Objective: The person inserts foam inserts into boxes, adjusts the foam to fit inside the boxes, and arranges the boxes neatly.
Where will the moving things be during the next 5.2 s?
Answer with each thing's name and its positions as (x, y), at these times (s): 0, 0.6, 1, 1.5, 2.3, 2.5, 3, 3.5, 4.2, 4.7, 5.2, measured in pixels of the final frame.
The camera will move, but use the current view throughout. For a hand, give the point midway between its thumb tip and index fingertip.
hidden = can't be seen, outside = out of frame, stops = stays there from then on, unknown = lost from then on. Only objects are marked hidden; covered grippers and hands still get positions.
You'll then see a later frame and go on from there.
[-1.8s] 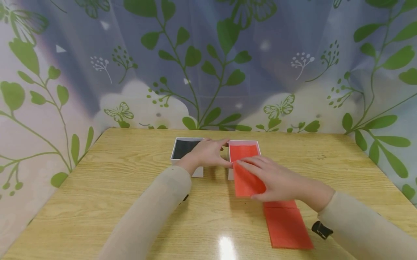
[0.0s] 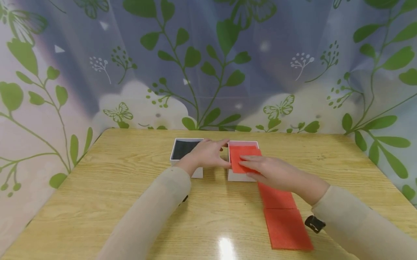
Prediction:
red foam sheet: (246, 161) (245, 157) (245, 154) stops
right hand: (242, 168) (240, 164) (239, 163) (248, 156) (249, 157) (249, 157) (237, 174) (236, 176) (236, 175) (233, 171) (235, 168)

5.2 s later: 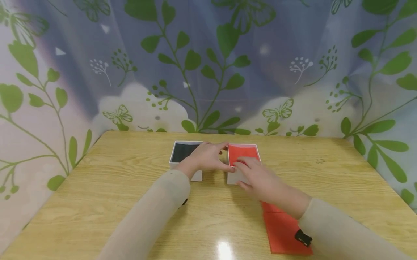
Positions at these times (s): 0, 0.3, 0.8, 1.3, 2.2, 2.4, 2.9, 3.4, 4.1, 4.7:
right hand: (235, 171) (243, 170) (237, 171) (236, 170) (233, 171) (232, 169) (228, 165) (227, 162) (240, 162) (246, 165)

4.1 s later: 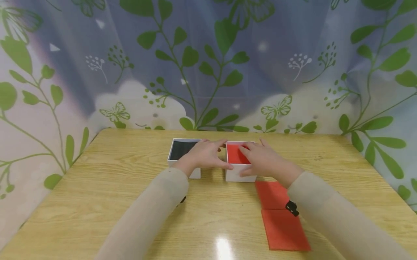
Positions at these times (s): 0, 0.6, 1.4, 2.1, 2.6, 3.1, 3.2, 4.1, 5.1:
right hand: (238, 160) (244, 162) (248, 166) (239, 168) (231, 168) (229, 166) (228, 164) (220, 151) (234, 149)

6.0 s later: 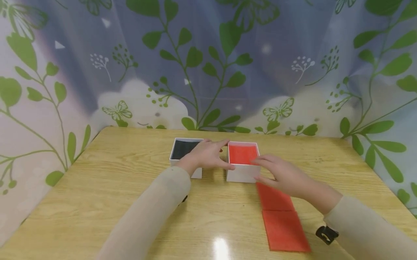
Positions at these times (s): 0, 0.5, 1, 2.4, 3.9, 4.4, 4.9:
red foam sheet: (285, 230) (285, 230) (285, 230) (284, 234) (280, 208) (276, 200) (270, 185)
right hand: (250, 170) (259, 182) (269, 209) (271, 230) (270, 205) (266, 196) (261, 182)

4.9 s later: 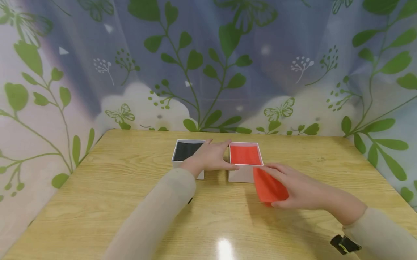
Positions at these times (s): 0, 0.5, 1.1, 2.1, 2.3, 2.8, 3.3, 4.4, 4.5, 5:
red foam sheet: (271, 185) (264, 175) (256, 170) (247, 163) (247, 162) (246, 158) (245, 157) (246, 154) stops
right hand: (262, 182) (256, 173) (250, 169) (240, 168) (239, 169) (239, 167) (238, 165) (237, 163) (236, 165) (235, 166)

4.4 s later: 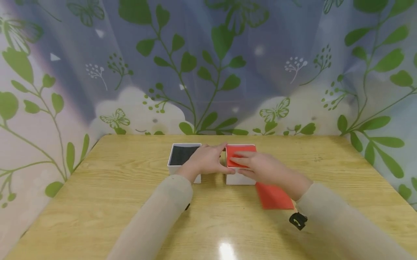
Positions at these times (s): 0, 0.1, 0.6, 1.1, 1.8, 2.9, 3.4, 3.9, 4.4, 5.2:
right hand: (234, 165) (232, 167) (232, 168) (231, 168) (234, 166) (257, 167) (257, 167) (257, 168) (252, 162) (255, 167)

